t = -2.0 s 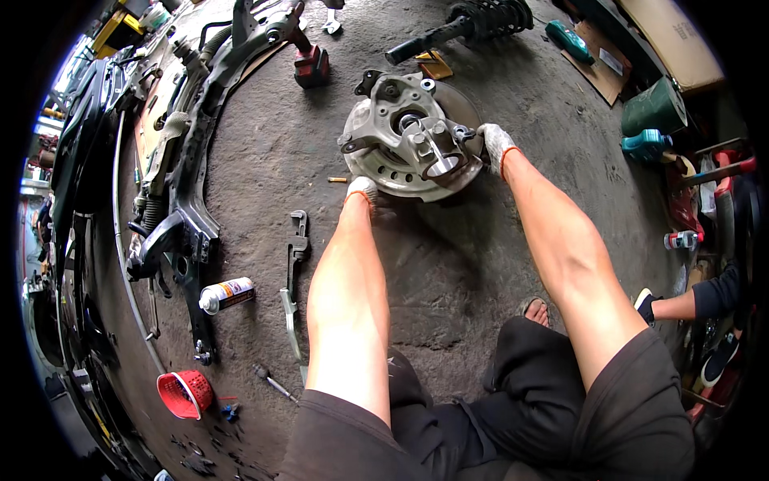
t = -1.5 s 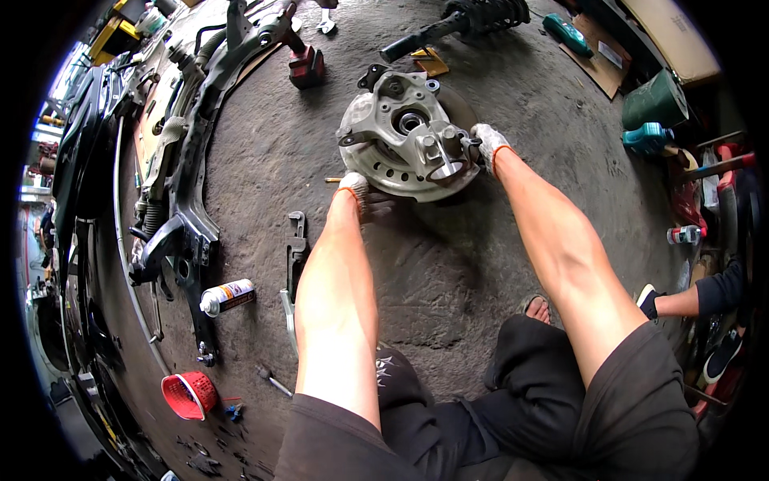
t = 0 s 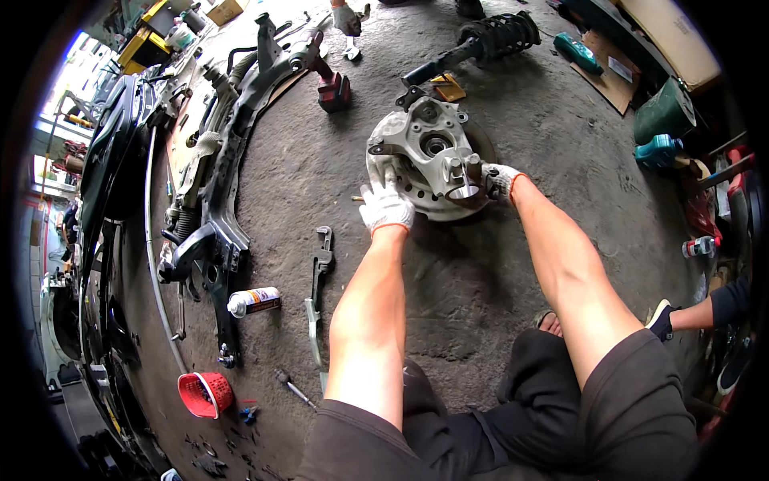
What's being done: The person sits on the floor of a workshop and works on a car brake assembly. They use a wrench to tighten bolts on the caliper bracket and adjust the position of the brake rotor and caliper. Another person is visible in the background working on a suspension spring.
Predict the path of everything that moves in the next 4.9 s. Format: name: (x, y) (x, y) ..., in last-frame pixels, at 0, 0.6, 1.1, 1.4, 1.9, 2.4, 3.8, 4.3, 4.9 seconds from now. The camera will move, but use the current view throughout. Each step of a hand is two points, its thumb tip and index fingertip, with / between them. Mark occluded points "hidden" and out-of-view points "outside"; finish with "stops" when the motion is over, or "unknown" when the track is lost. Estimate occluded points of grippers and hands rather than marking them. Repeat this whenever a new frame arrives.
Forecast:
steering knuckle and brake rotor assembly: (431, 159) (414, 162) (429, 156) (421, 158) (423, 158) (420, 160) (425, 160) (432, 158) (431, 164)
left hand: (401, 193)/(386, 170) (393, 198)/(377, 176) (404, 196)/(390, 177) (396, 206)/(388, 195) (402, 204)/(394, 197) (389, 199)/(387, 200) (403, 193)/(397, 193) (419, 202)/(419, 199) (454, 205)/(449, 199)
right hand: (478, 159)/(467, 169) (458, 172)/(462, 181) (466, 172)/(467, 180) (455, 165)/(462, 171) (476, 139)/(471, 161) (482, 133)/(476, 147) (467, 159)/(469, 163) (478, 141)/(483, 140) (483, 142)/(488, 146)

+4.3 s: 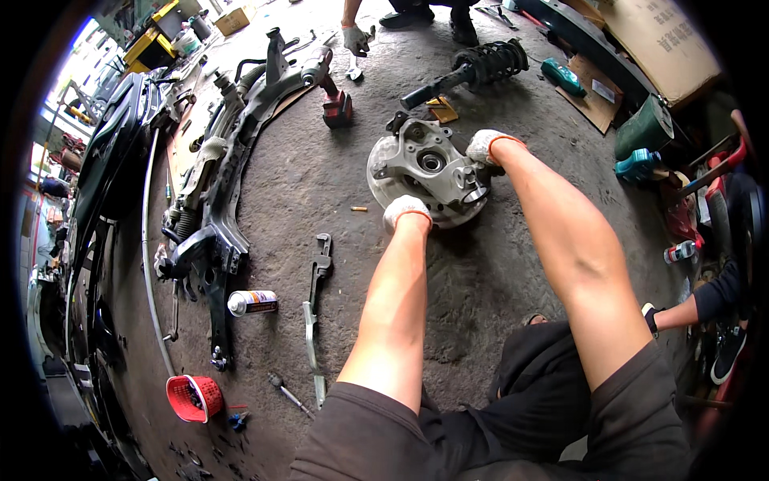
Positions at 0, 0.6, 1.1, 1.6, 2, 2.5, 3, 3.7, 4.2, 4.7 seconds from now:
left hand: (415, 212)/(414, 210) (447, 216)/(442, 211) (392, 219)/(388, 191) (401, 206)/(396, 204) (403, 206)/(389, 194) (402, 203)/(391, 193) (403, 202)/(387, 183) (400, 206)/(384, 186) (402, 202)/(390, 191) (403, 202)/(391, 193)
right hand: (470, 157)/(475, 156) (476, 157)/(480, 161) (455, 181)/(461, 186) (450, 178)/(446, 176) (449, 177)/(447, 179) (455, 179)/(450, 177) (465, 171)/(461, 175) (464, 176)/(463, 178) (464, 173)/(462, 176) (468, 176)/(469, 176)

